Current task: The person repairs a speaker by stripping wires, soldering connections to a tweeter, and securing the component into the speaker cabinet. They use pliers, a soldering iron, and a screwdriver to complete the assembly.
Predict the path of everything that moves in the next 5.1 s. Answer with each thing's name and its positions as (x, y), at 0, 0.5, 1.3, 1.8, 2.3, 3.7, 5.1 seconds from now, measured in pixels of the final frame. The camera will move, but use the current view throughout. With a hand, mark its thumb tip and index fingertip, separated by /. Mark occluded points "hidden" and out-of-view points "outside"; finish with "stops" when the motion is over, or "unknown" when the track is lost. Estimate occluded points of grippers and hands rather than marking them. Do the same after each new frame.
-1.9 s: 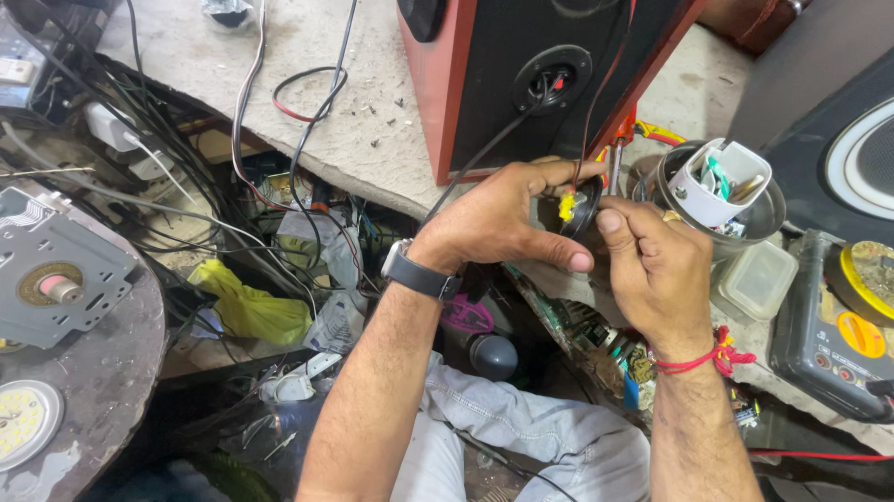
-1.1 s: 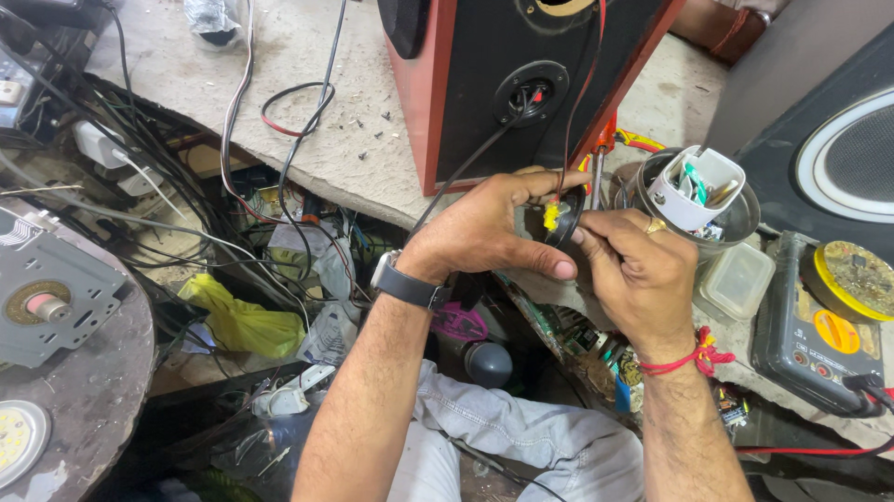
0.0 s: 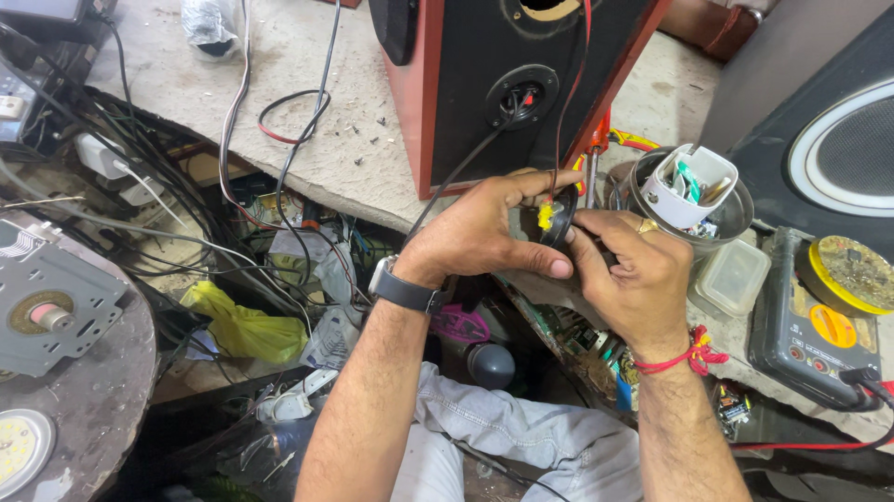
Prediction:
left hand: (566, 282)/(582, 172) (534, 244)/(558, 149) (529, 268)/(560, 145) (518, 276)/(565, 147) (532, 265)/(580, 166) (541, 281)/(576, 176) (568, 273)/(566, 154)
right hand: (572, 229)/(577, 213) (605, 218)/(605, 232) (596, 223)/(592, 214) (562, 244)/(582, 211) (558, 229)/(567, 223) (562, 227)/(574, 222) (566, 228)/(577, 223)

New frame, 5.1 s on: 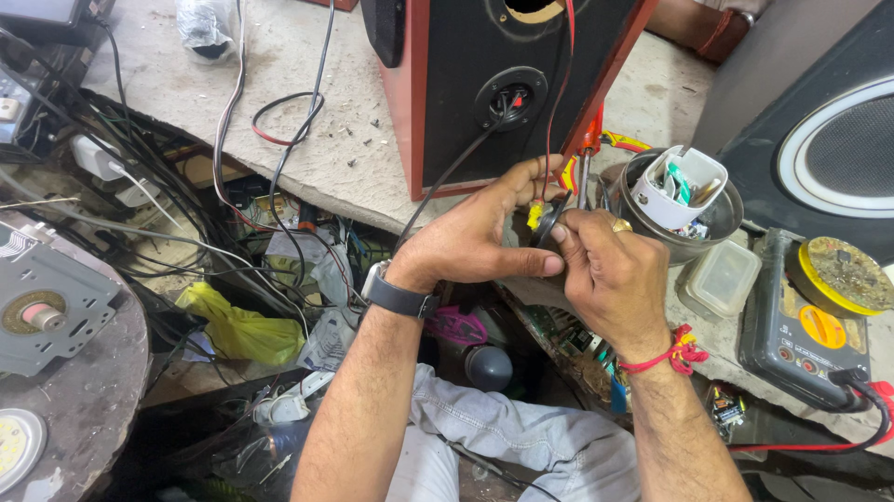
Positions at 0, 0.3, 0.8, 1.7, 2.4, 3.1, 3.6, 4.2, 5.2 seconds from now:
round black tweeter: (548, 220) (547, 220) (545, 218) hidden hidden (549, 203) (529, 199) (524, 199) (519, 197)
small thin metal pin: hidden hidden (559, 224) hidden hidden hidden hidden (589, 256) (583, 226)
left hand: (559, 273)/(558, 156) (559, 275)/(558, 155) (554, 269)/(559, 155) (598, 185)/(573, 153) (590, 168)/(583, 190) (575, 167)/(571, 185) (491, 105)/(568, 172) (465, 97)/(567, 174) (479, 109)/(563, 180)
right hand: (558, 229)/(568, 224) (557, 230)/(566, 224) (572, 230)/(574, 216) (558, 232)/(569, 241) (544, 227)/(557, 223) (547, 261)/(566, 281) (577, 262)/(571, 246) (571, 265)/(591, 248) (583, 233)/(591, 219)

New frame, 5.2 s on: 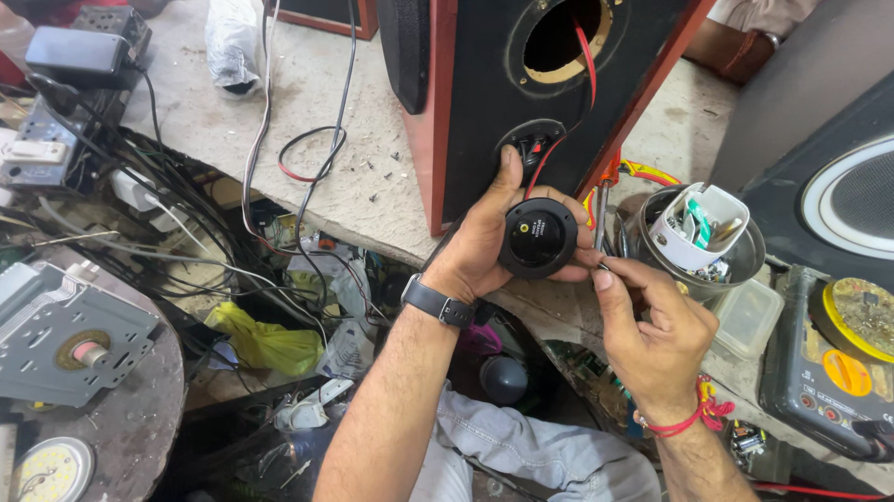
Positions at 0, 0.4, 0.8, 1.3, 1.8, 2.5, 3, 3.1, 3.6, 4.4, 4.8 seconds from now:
left hand: (499, 152)/(582, 219) (497, 152)/(576, 221) (489, 150)/(575, 216) (490, 150)/(578, 213) (490, 151)/(580, 210) (498, 155)/(575, 214) (500, 156)/(574, 222) (500, 152)/(569, 227) (499, 153)/(583, 216) (504, 148)/(571, 224) (517, 151)/(585, 226)
right hand: (602, 273)/(610, 260) (592, 275)/(601, 265) (592, 276)/(607, 267) (608, 280)/(615, 250) (610, 284)/(657, 259) (537, 248)/(543, 234) (541, 240)/(542, 229) (543, 240)/(543, 228) (541, 242)/(546, 230) (540, 240)/(542, 227) (543, 246)/(548, 238)

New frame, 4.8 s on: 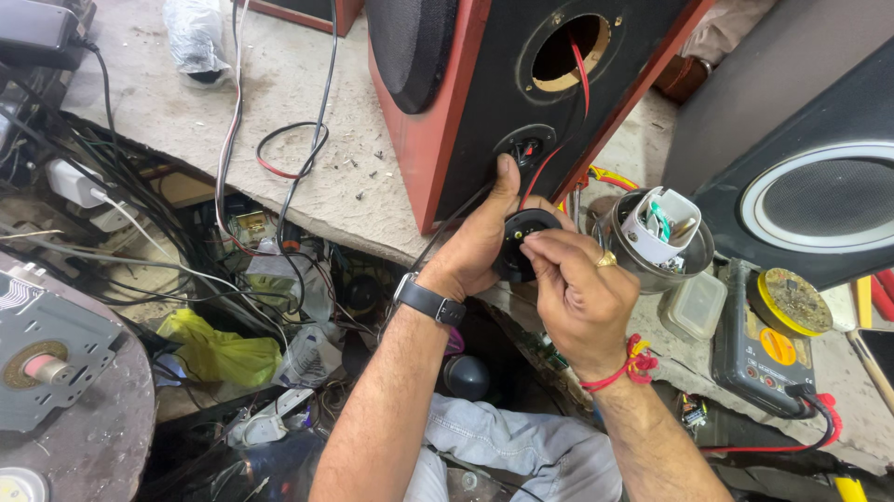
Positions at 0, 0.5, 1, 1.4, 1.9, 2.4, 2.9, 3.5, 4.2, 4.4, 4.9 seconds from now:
round black tweeter: (527, 243) (526, 244) (531, 249) (529, 246) (529, 247) (530, 247) (532, 248) (551, 235) (554, 248) stops
small thin metal pin: hidden (558, 237) (540, 257) (530, 253) (533, 251) (532, 248) hidden hidden (554, 251) stops
left hand: (503, 154)/(564, 228) (506, 161)/(566, 226) (517, 166)/(564, 235) (509, 158)/(552, 227) (508, 163)/(555, 234) (510, 164)/(557, 228) (515, 166)/(560, 234) (529, 186)/(550, 201) (549, 227)/(561, 202) (544, 225)/(564, 206) (545, 229)/(542, 214)
right hand: (529, 247)/(537, 239) (563, 254)/(576, 247) (540, 272)/(554, 276) (529, 268)/(541, 265) (535, 262)/(547, 260) (536, 260)/(548, 254) (534, 258)/(543, 248) (537, 253)/(574, 238) (556, 263)/(602, 255) (560, 263)/(603, 255) (558, 259)/(591, 256)

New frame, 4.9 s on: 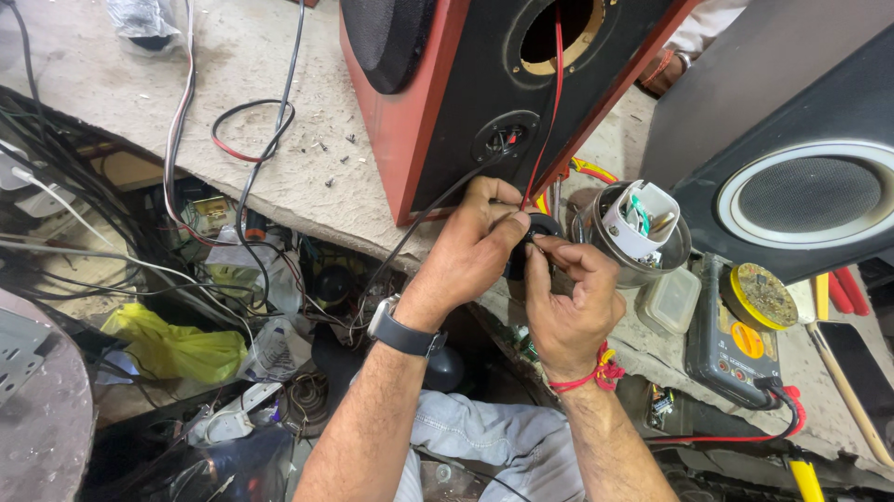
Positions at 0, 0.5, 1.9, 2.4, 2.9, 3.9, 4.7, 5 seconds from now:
round black tweeter: (535, 237) (532, 229) (543, 235) (545, 256) (543, 257) (532, 260) (542, 276) (535, 274)
yellow soldering iron: (806, 481) (806, 481) (806, 481) hidden hidden outside (862, 367) (701, 423)
left hand: (520, 218)/(517, 202) (524, 230)/(537, 215) (535, 237)/(549, 217) (542, 245)/(547, 222) (538, 251)/(541, 227) (522, 253)/(532, 232) (533, 269)/(546, 248) (527, 269)/(534, 248)
right hand: (533, 250)/(567, 247) (533, 245)/(574, 240) (543, 262)/(591, 241) (693, 498)/(675, 466) unknown

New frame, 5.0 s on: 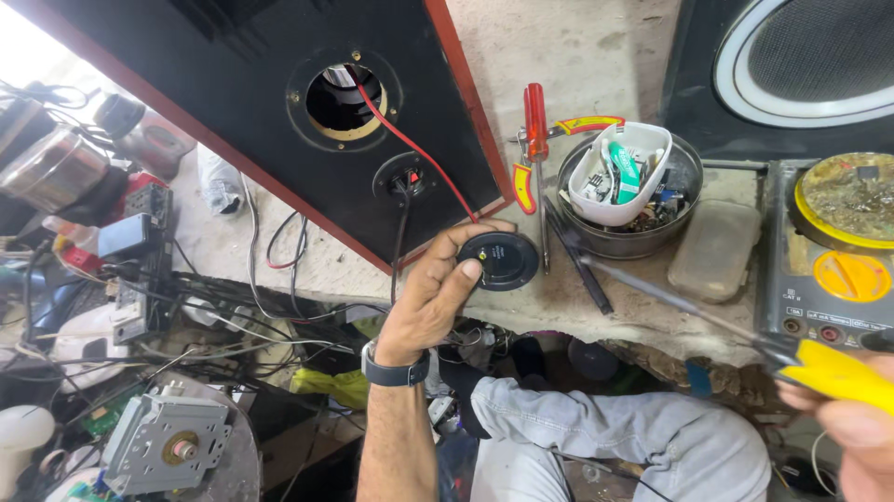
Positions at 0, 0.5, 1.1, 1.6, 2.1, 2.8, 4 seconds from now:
yellow soldering iron: (810, 365) (693, 351) (674, 347) (675, 345) (676, 341) (681, 324) (679, 325)
right hand: (799, 390)/(793, 361) (672, 358)/(686, 325) (652, 359)/(667, 326) (650, 353)/(664, 323) (652, 351)/(662, 319) (672, 332)/(673, 303) (668, 335)/(672, 305)

